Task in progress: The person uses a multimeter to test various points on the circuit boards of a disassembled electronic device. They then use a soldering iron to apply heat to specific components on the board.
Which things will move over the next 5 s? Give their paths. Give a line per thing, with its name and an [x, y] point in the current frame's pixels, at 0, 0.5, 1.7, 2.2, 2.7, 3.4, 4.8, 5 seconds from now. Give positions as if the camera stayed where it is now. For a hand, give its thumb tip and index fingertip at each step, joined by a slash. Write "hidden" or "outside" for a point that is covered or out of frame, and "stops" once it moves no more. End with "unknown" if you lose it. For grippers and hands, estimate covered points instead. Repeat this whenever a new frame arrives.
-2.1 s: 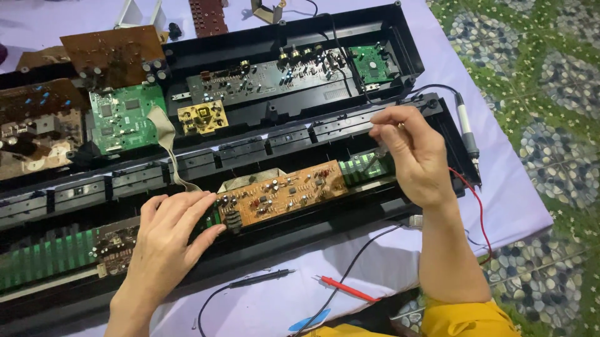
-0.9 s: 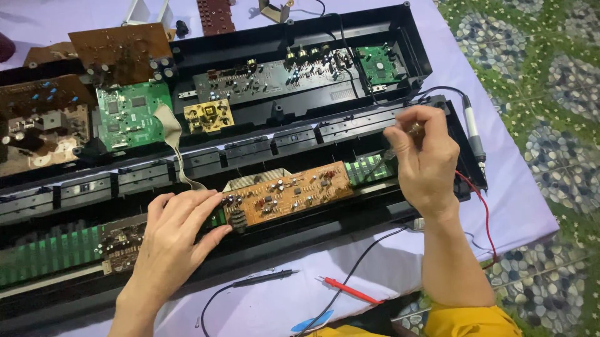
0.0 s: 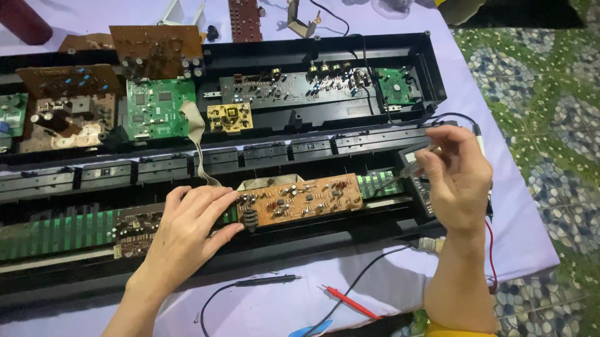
clear-handled tester screwdriver: [412, 167] [396, 175] [404, 171] [404, 174] [403, 177] [408, 170] [401, 173] [402, 173]
right hand: [420, 155]/[431, 133] [396, 157]/[409, 147] [414, 152]/[417, 141] [418, 166]/[419, 141] [422, 182]/[409, 153] [423, 171]/[417, 140] [409, 172]/[409, 148] [410, 170]/[413, 156]

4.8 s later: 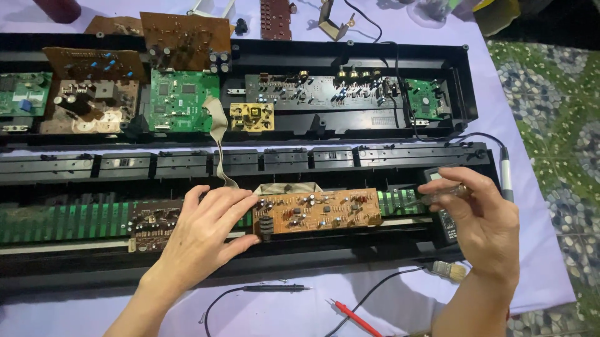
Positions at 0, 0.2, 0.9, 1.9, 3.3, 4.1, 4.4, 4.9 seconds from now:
clear-handled tester screwdriver: [433, 197] [434, 197] [437, 196] [436, 201] [433, 201] [554, 220] [532, 233] [500, 224]
right hand: [441, 197]/[445, 172] [443, 194]/[449, 180] [451, 182]/[467, 171] [449, 200]/[445, 188] [447, 205]/[443, 188] [568, 203]/[589, 186] [529, 206]/[536, 198] [506, 204]/[509, 204]

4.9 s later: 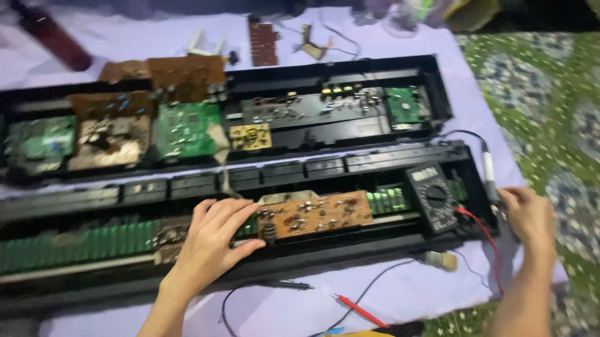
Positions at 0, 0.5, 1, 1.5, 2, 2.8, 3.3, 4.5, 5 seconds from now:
left hand: [262, 247]/[255, 207] [209, 182]/[201, 161] [210, 166]/[204, 169] [215, 166]/[203, 176] [216, 166]/[204, 177] [218, 171]/[207, 177] stops
right hand: [504, 193]/[507, 193] [489, 155]/[489, 148] [335, 151]/[336, 149] [329, 158]/[332, 158] [332, 158]/[333, 159] [307, 126]/[304, 104] [290, 69]/[294, 67] [203, 79]/[202, 70] [209, 72]/[210, 68]

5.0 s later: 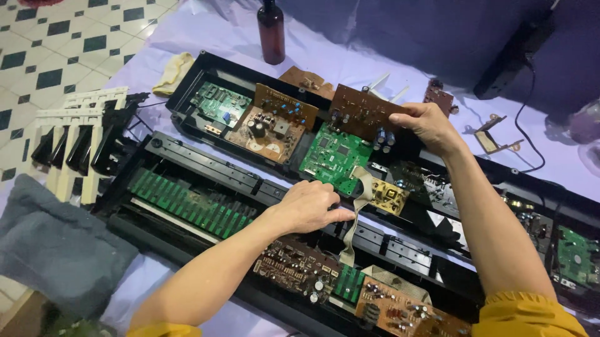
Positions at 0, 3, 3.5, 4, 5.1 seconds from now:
thin black wire: [152, 104] [155, 96] [153, 67] [210, 129] [492, 318]
left hand: [351, 217]/[332, 207] [169, 114]/[163, 108] [161, 83]/[164, 84] [217, 139]/[225, 132] [433, 291]/[435, 293]

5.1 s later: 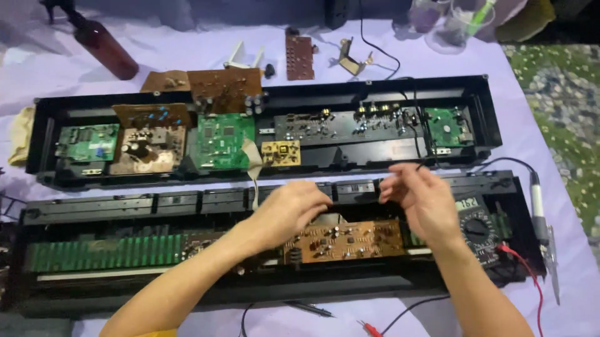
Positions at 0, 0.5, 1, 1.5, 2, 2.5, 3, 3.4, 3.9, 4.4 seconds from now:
long orange circuit board: [344, 242] [344, 242] [344, 242] [342, 225] [346, 223] [346, 225] [344, 224] [345, 221] stops
thin black wire: [356, 200] [364, 207] [376, 213] [344, 233] [374, 241] [404, 249] [360, 281] [354, 269] stops
left hand: [323, 205]/[327, 205] [311, 201]/[314, 202] [309, 221]/[312, 220] [300, 269]/[299, 264] [329, 247]/[325, 229] [325, 238]/[324, 229] [328, 240]/[324, 228] [349, 250]/[353, 238] [346, 247]/[340, 248] [354, 256]/[350, 245]
right hand: [409, 165]/[394, 165] [442, 165]/[430, 155] [452, 172]/[445, 176] [397, 211]/[385, 195] [391, 211]/[378, 206] [429, 198]/[414, 193] [364, 235]/[361, 230] [354, 244]/[351, 242] [356, 246]/[352, 246] [356, 249]/[354, 253]

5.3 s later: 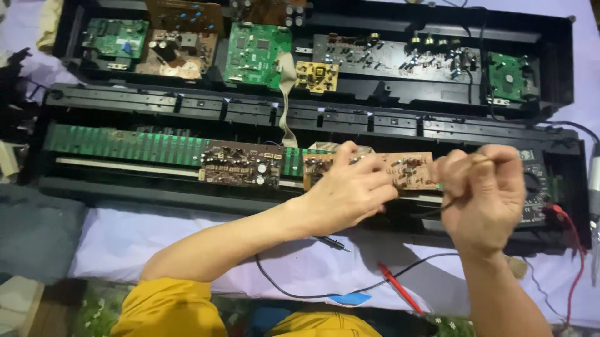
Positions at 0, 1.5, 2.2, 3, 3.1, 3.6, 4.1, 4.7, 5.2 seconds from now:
long orange circuit board: [369, 171] [379, 174] [376, 172] [376, 172] [375, 173] [352, 172] stops
thin black wire: [439, 210] [388, 188] [382, 189] [381, 187] [380, 188] [374, 177] [373, 174] [377, 174] [380, 179]
left hand: [381, 206]/[391, 190] [332, 161]/[325, 145] [322, 162]/[323, 156] [322, 158]/[320, 155] [323, 160]/[321, 154] [359, 148]/[364, 139] [346, 144]/[346, 146] [369, 148]/[368, 130] [372, 144]/[366, 144]
right hand: [485, 165]/[481, 158] [444, 151]/[439, 146] [431, 158]/[428, 157] [429, 154]/[426, 152] [429, 152]/[424, 151] [365, 149]/[366, 146] [364, 143]/[363, 142] [374, 135]/[372, 138] [379, 142]/[379, 145]

